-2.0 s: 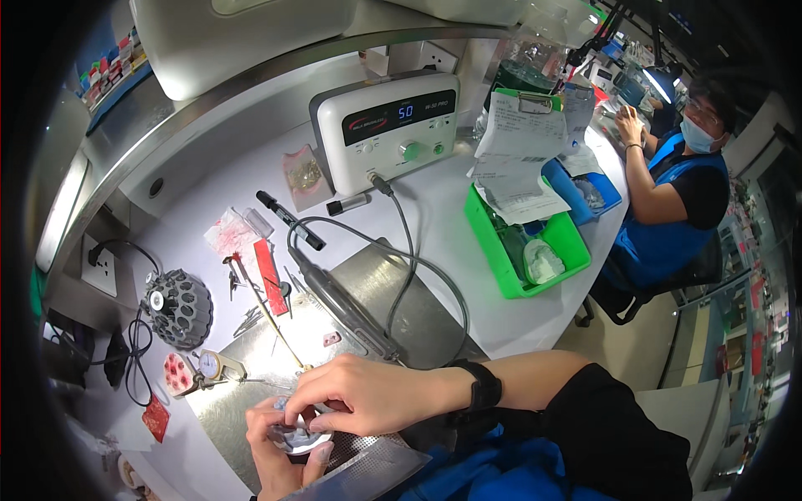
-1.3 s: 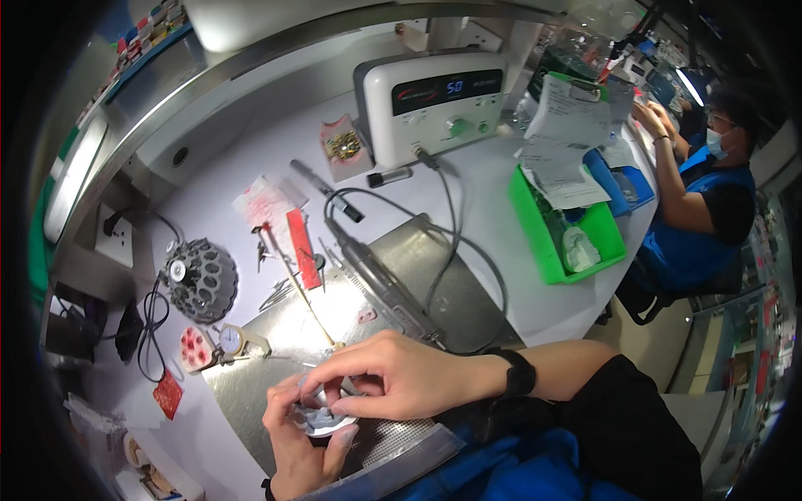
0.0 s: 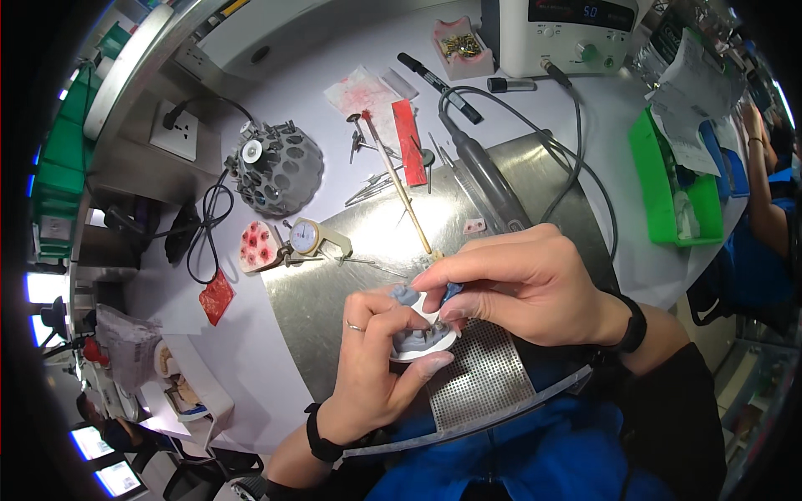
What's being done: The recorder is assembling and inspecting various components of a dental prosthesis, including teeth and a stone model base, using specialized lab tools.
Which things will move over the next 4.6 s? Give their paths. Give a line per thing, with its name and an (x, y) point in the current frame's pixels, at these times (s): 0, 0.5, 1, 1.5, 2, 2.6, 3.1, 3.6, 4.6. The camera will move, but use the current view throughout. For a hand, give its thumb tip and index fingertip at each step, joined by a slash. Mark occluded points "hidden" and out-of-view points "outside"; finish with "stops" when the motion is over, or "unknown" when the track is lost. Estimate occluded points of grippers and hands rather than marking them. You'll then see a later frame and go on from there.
grey dental model on white base: (422, 328) (424, 332) (430, 342) (437, 345) (440, 349) (435, 349) (415, 350) (422, 343) (436, 330)
small blue screwdriver: (451, 292) (446, 296) (449, 304) (453, 312) (452, 320) (453, 313) hidden hidden hidden
left hand: (451, 360)/(423, 320) (453, 362)/(425, 325) (454, 363)/(432, 320) (460, 367)/(438, 321) (466, 380)/(445, 331) (459, 381)/(441, 334) (433, 361)/(427, 321) (406, 342)/(410, 309) (455, 364)/(447, 337)
right hand: (450, 308)/(424, 282) (446, 309)/(417, 287) (434, 339)/(409, 311) (444, 343)/(413, 318) (453, 345)/(423, 324) (454, 341)/(423, 316) (428, 349)/(390, 330) (439, 360)/(406, 343) (492, 247)/(470, 228)

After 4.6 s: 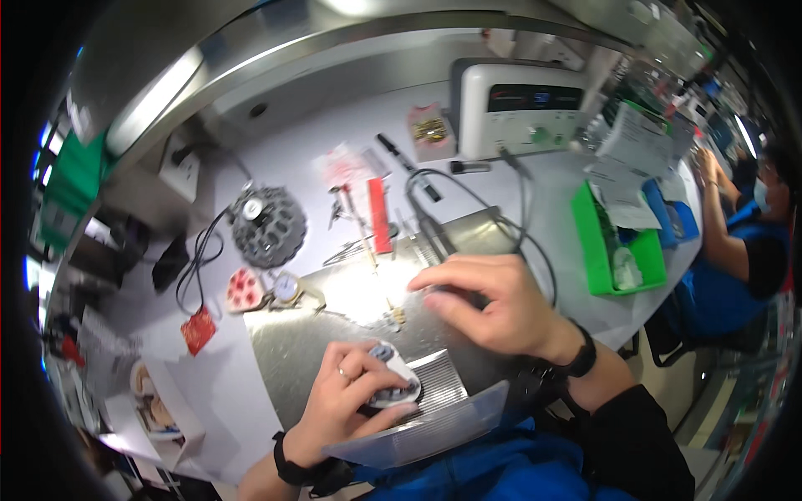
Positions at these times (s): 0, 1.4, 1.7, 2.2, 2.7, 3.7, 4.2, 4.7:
grey dental model on white base: (391, 377) (366, 373) (361, 370) (364, 371) (375, 387) (373, 370) (371, 366) (373, 363)
left hand: (408, 407)/(400, 383) (408, 407)/(361, 342) (396, 399)/(353, 338) (400, 402)/(355, 348) (415, 415)/(358, 367) (410, 412)/(369, 364) (408, 407)/(375, 374) (407, 402)/(376, 377)
right hand: (435, 307)/(417, 292) (400, 382)/(375, 359) (397, 383)/(364, 350) (401, 377)/(368, 349) (407, 393)/(381, 361) (411, 386)/(378, 359) (399, 381)/(390, 365) (408, 371)/(398, 364)

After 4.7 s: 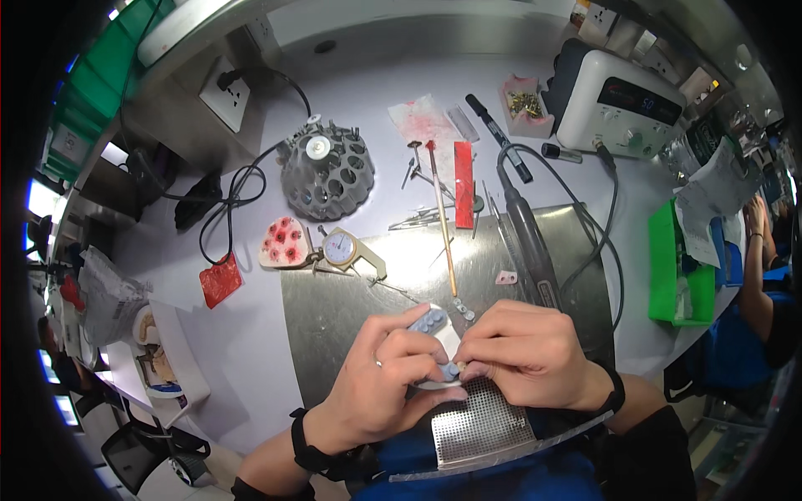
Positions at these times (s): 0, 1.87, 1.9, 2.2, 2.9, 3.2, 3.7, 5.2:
grey dental model on white base: (435, 346) (357, 332) (354, 335) (363, 332) (383, 350) (382, 366) (385, 363) (390, 351)
red articulating paper strip: (464, 184) (464, 184) (464, 184) (466, 192) (476, 156) (392, 296) (417, 306) (397, 326)
small ivory dental crown: (459, 367) hidden hidden hidden hidden hidden (367, 347) hidden
left hand: (460, 392)/(442, 365) (378, 362)/(354, 327) (378, 366)/(354, 330) (355, 373)/(358, 344) (398, 370)/(383, 361) (390, 364)/(387, 330) (377, 359)/(373, 330) (380, 344)/(376, 327)
right hand: (471, 360)/(467, 352) (527, 242)/(511, 219) (530, 222)/(513, 202) (474, 168)/(461, 160) (492, 181)/(486, 178) (421, 320)/(410, 302) (432, 320)/(436, 325) (409, 346)/(416, 341)

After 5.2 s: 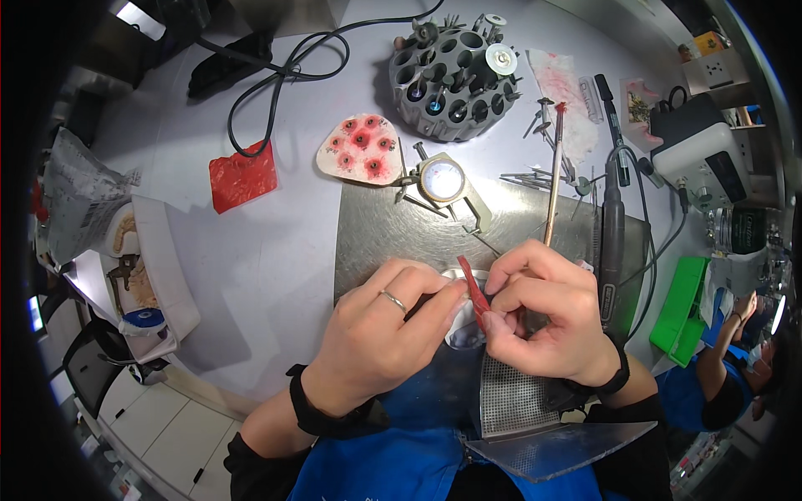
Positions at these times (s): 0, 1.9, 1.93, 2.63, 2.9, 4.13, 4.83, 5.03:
grey dental model on white base: (462, 316) (456, 316) (456, 316) (440, 313) stops
red articulating paper strip: (475, 289) (463, 284) (465, 284) (511, 274) stops
dark grey rotary handpiece: (612, 238) (612, 238) (612, 238) (603, 248) (643, 305) (669, 255) (649, 268) (647, 268)
left hand: (446, 303)/(458, 288) (438, 302)/(455, 284) (438, 302)/(454, 285) (469, 319)/(493, 278) (560, 371)/(594, 277) (429, 191)/(443, 178) (506, 260)/(511, 249) (506, 259)/(511, 249)
right hand: (487, 317)/(499, 314) (476, 310)/(487, 310) (477, 311)/(488, 311) (596, 254)/(612, 209) (648, 312)/(643, 272) (683, 254)/(680, 235) (673, 265)/(664, 235) (671, 265)/(662, 233)

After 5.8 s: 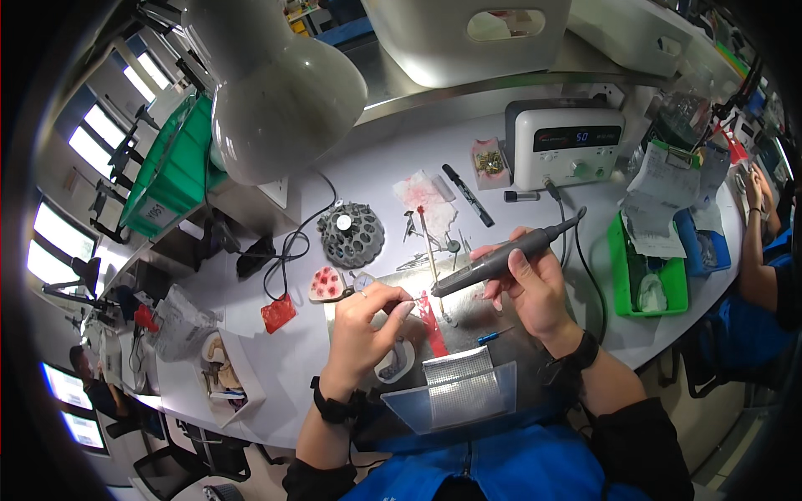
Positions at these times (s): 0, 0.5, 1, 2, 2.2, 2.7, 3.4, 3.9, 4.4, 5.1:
dark grey rotary handpiece: (497, 261) (498, 254) (467, 257) (464, 265) (461, 271) (444, 273) (466, 262) (462, 268) (483, 286) (474, 322)
grinding disc bur: (417, 299) (421, 291) hidden hidden hidden hidden (418, 263) (413, 265) (428, 296) (453, 348)
left hand: (406, 307)/(403, 301) (410, 298)/(410, 271) (495, 241)/(502, 207) (443, 201)/(448, 162) (433, 218)/(438, 181) (397, 261)/(399, 234) (349, 330)/(349, 311) (354, 329)/(356, 310) (413, 321)/(414, 314) (442, 354)/(446, 341)
right hand: (517, 247)/(509, 240) (498, 248)/(494, 234) (421, 254)/(415, 270) (453, 285)/(458, 266) (451, 293)/(457, 266) (445, 278)/(457, 267) (471, 271)/(466, 256) (467, 278)/(460, 262) (472, 291)/(456, 272) (456, 340)/(487, 319)

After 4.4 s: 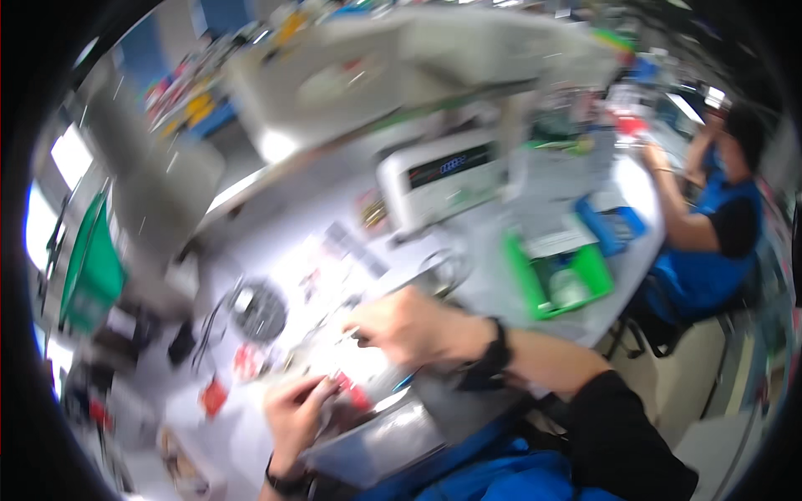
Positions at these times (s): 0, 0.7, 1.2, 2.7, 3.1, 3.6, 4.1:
dark grey rotary handpiece: (376, 336) (390, 374) (386, 378) stops
grinding disc bur: (335, 358) (371, 401) (370, 406) (371, 408) stops
left hand: (330, 385)/(330, 379) (362, 410)/(361, 396) stops
right hand: (373, 343)/(351, 329) (372, 394)/(393, 366) (371, 399)/(392, 367) stops

